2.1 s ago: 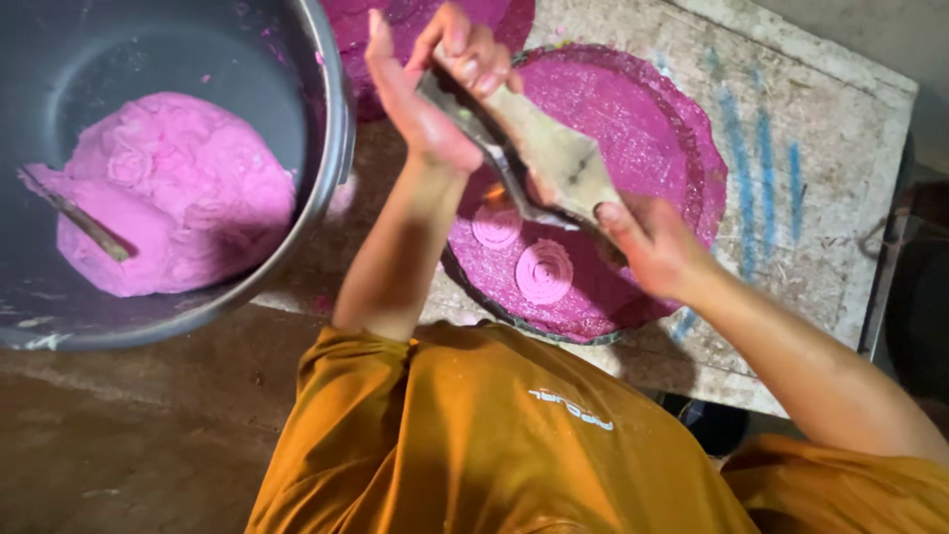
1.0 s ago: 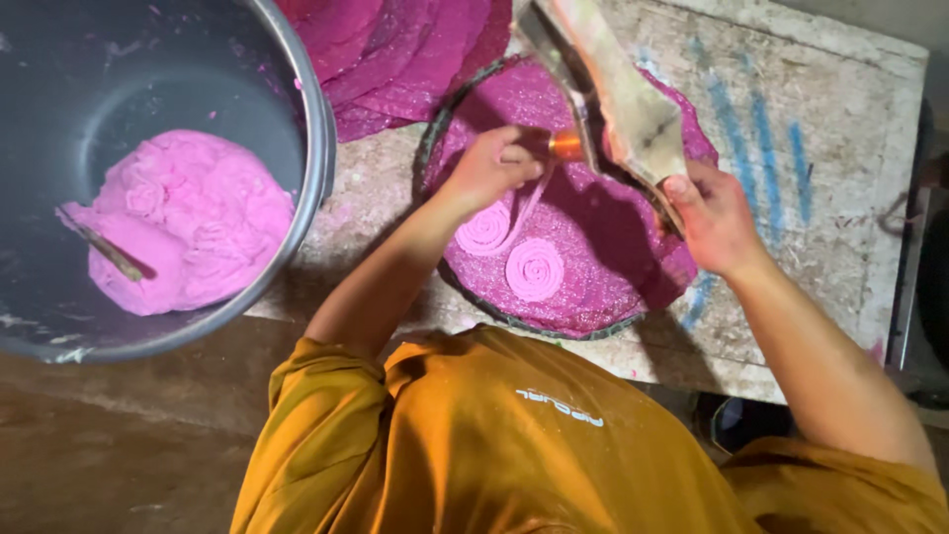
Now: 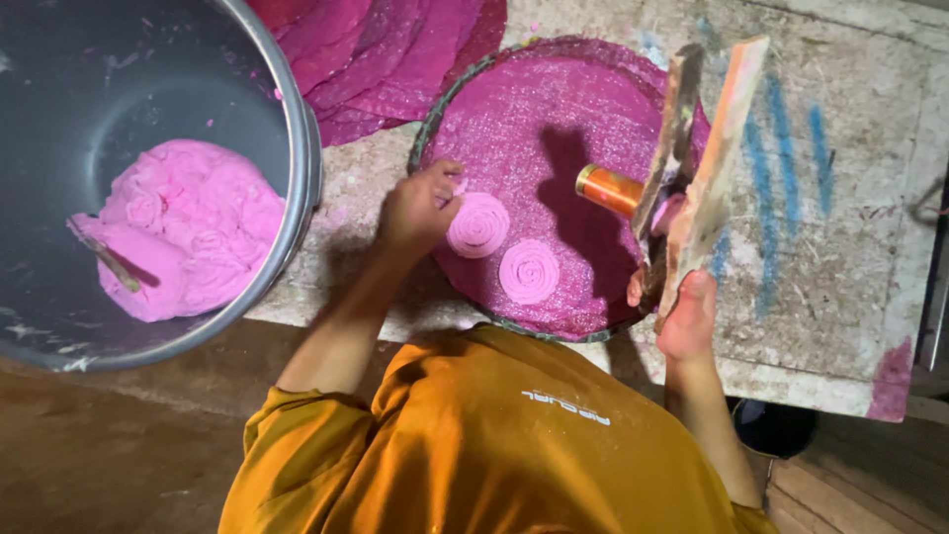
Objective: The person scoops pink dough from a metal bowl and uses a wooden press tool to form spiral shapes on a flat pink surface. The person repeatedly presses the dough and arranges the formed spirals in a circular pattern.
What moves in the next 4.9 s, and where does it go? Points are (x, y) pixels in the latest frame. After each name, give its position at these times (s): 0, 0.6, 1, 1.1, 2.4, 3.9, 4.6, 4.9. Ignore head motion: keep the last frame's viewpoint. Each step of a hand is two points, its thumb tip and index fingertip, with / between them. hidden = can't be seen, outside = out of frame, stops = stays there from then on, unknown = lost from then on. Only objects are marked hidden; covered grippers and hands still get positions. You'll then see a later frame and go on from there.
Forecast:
wooden dough press: (685, 200) (723, 198) (725, 196) (724, 189) (735, 199) (650, 177) (272, 396) (203, 514)
round tray with pink mesh: (560, 188) (560, 188) (560, 188) (560, 188) (560, 188) (541, 198) (420, 238) (420, 238)
left hand: (462, 199)/(458, 168) (259, 164)/(247, 151) (385, 196)/(397, 180) (434, 198)/(441, 182) (434, 211)/(447, 174) (418, 215)/(409, 192) (303, 400)/(321, 335) (192, 469)/(215, 418)
right hand: (704, 280)/(653, 261) (736, 281)/(684, 253) (739, 278)/(689, 242) (739, 277)/(688, 243) (744, 285)/(693, 258) (676, 264)/(606, 254) (340, 417)/(320, 335) (206, 526)/(226, 467)

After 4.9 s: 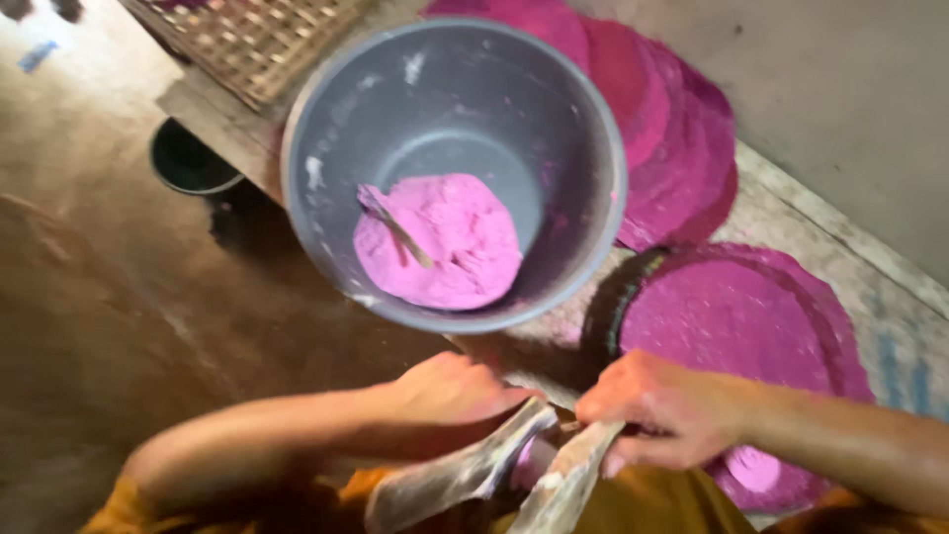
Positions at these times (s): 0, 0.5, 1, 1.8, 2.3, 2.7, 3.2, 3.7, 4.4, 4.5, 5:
wooden dough press: (526, 467) (368, 254) (279, 135) (324, 143) (419, 199) (420, 189) (398, 185) (349, 151) (352, 116) (326, 88) (600, 236)
dough-covered spatula: (399, 231) (399, 231) (397, 187) (523, 257) (464, 225) (479, 210) (495, 194) (499, 178) (459, 207) (452, 220) (397, 220)
left hand: (497, 426)/(525, 397) (323, 308)/(355, 301) (318, 155)/(288, 125) (363, 160)/(336, 127) (452, 228)/(429, 161) (429, 222)/(408, 148) (418, 214)/(417, 169) (389, 176)/(371, 135) (379, 132)/(334, 81) (349, 116)/(288, 66) (537, 291)/(562, 273)
right hand: (618, 471)/(602, 437) (519, 151)/(496, 144) (413, 205)/(411, 195) (534, 260)/(511, 247) (481, 232)/(465, 215) (509, 233)/(485, 208) (541, 208)/(512, 181) (526, 208)/(495, 166) (454, 218)/(446, 180) (458, 234)/(447, 199) (701, 188)/(667, 99)

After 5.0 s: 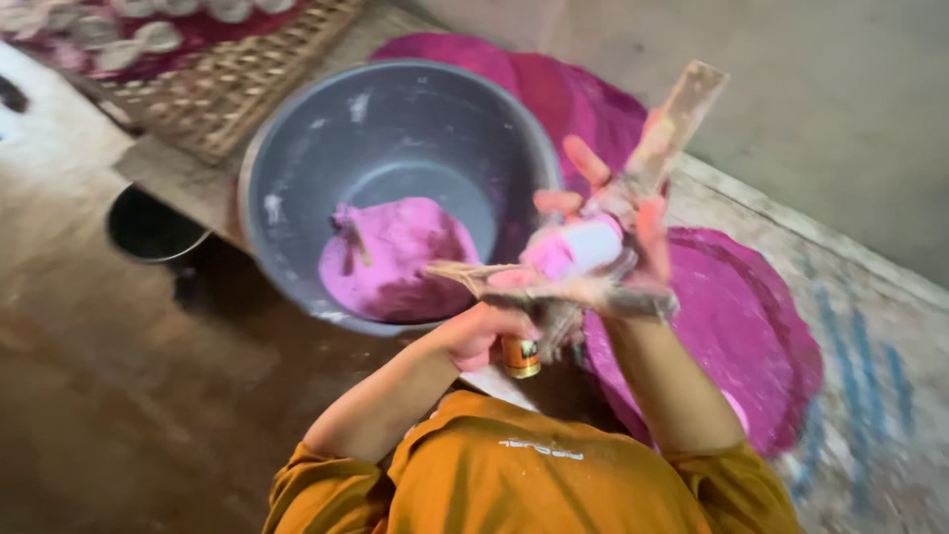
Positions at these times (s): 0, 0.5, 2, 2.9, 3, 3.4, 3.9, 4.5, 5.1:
wooden dough press: (578, 267) (706, 401) (702, 349) (733, 338) (718, 332) (744, 348) (731, 357) (773, 381) (815, 399)
left hand: (527, 326)/(547, 304) (698, 416)/(695, 389) (630, 262)/(656, 265) (662, 244)/(691, 251) (651, 238)/(680, 244) (669, 250)/(697, 258) (658, 249)/(687, 260) (679, 353)/(692, 342) (656, 351)/(661, 331)
right hand: (664, 219)/(618, 141) (759, 435)/(803, 385) (766, 410)/(741, 445) (795, 400)/(764, 440) (780, 396)/(751, 437) (810, 407)/(779, 450) (800, 412)/(768, 461) (860, 445)/(791, 465) (860, 477)/(784, 450)

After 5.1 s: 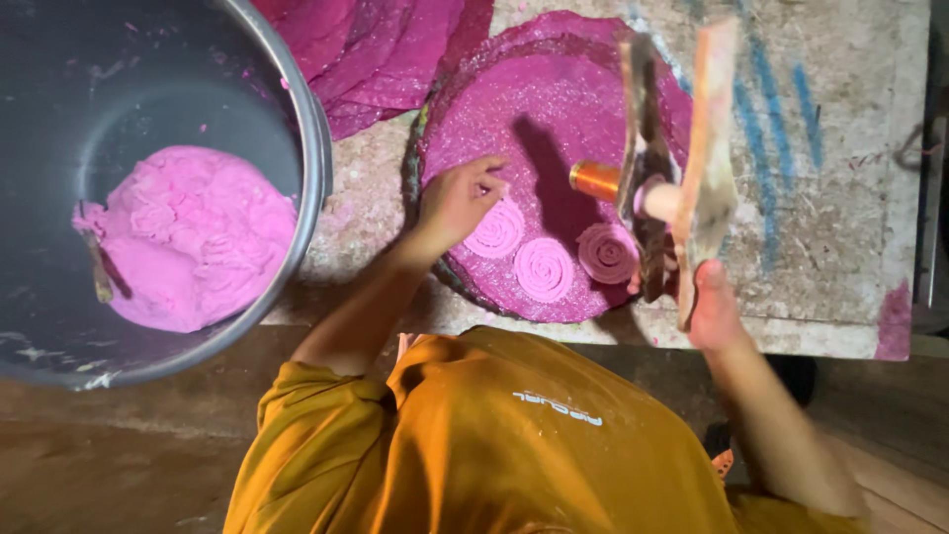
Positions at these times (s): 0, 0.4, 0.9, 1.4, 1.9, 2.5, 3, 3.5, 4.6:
wooden dough press: (675, 185) (713, 233) (736, 224) (675, 196) (601, 216) (710, 173) (562, 208) (532, 197) (537, 179)
left hand: (502, 189)/(503, 160) (484, 200)/(491, 194) (462, 194)/(474, 180) (451, 217)/(406, 176) (504, 172)/(459, 111) (464, 179)/(434, 133) (416, 121)/(473, 124) (387, 123)/(429, 130) (384, 80)/(440, 89)
right hand: (716, 267)/(653, 249) (734, 318)/(664, 273) (755, 315)/(682, 272) (728, 266)/(646, 247) (674, 254)/(634, 277) (779, 238)/(673, 232) (640, 236)/(621, 280) (597, 228)/(596, 241) (613, 216)/(606, 235)

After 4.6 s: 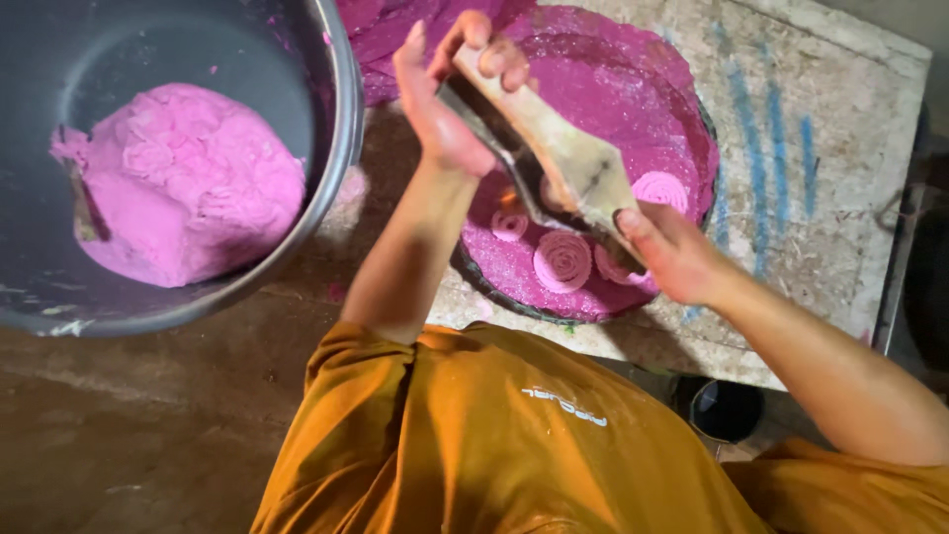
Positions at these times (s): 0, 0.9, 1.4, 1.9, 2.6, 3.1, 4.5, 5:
wooden dough press: (556, 163) (582, 179) (607, 138) (571, 105) (587, 100) (692, 174) (710, 204) (715, 202)
left hand: (413, 27)/(473, 47) (444, 51)/(494, 70) outside/(540, 6) outside (475, 155)/(466, 110) (470, 227)/(470, 206) (473, 243)/(464, 222) (480, 239)/(476, 228)
right hand: (627, 214)/(613, 233) (656, 221)/(643, 265) (675, 192)/(652, 213) (629, 168)/(609, 182) (637, 169)/(610, 178) (711, 265)/(645, 237) (723, 289)/(654, 250) (729, 283)/(658, 253)

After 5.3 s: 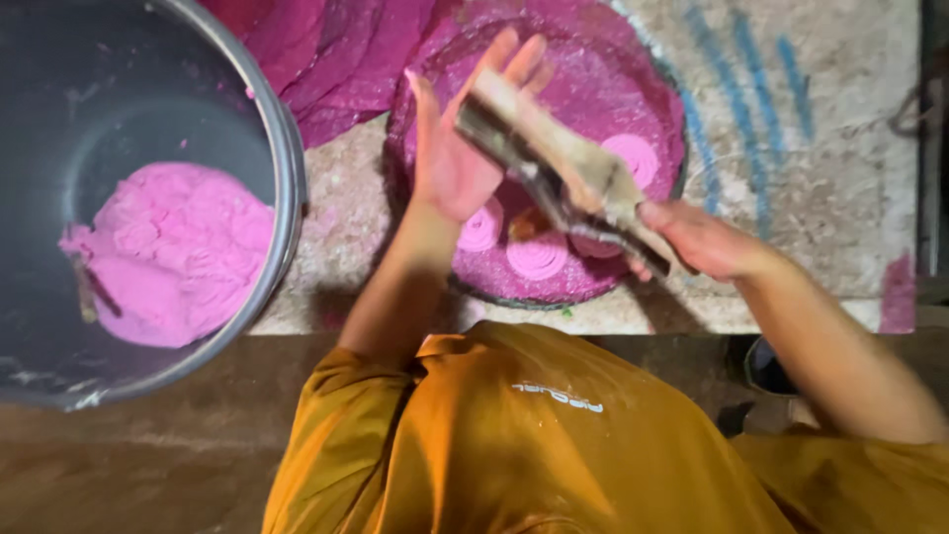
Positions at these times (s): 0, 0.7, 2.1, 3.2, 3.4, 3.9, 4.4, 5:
wooden dough press: (571, 181) (554, 142) (584, 135) (648, 125) (684, 100) (707, 171) (760, 203) (623, 188)
left hand: (419, 94)/(494, 63) (413, 62)/(458, 89) (445, 31)/(483, 64) (568, 151)/(579, 127) (594, 158)/(595, 124) (554, 135)/(559, 123) (529, 146)/(540, 146) (545, 192)/(592, 146)
right hand: (654, 202)/(632, 243) (610, 166)/(621, 174) (647, 156)/(654, 189) (710, 168)/(709, 202) (727, 153)/(719, 188) (747, 233)/(702, 249) (775, 280)/(717, 277) (679, 294)/(687, 241)

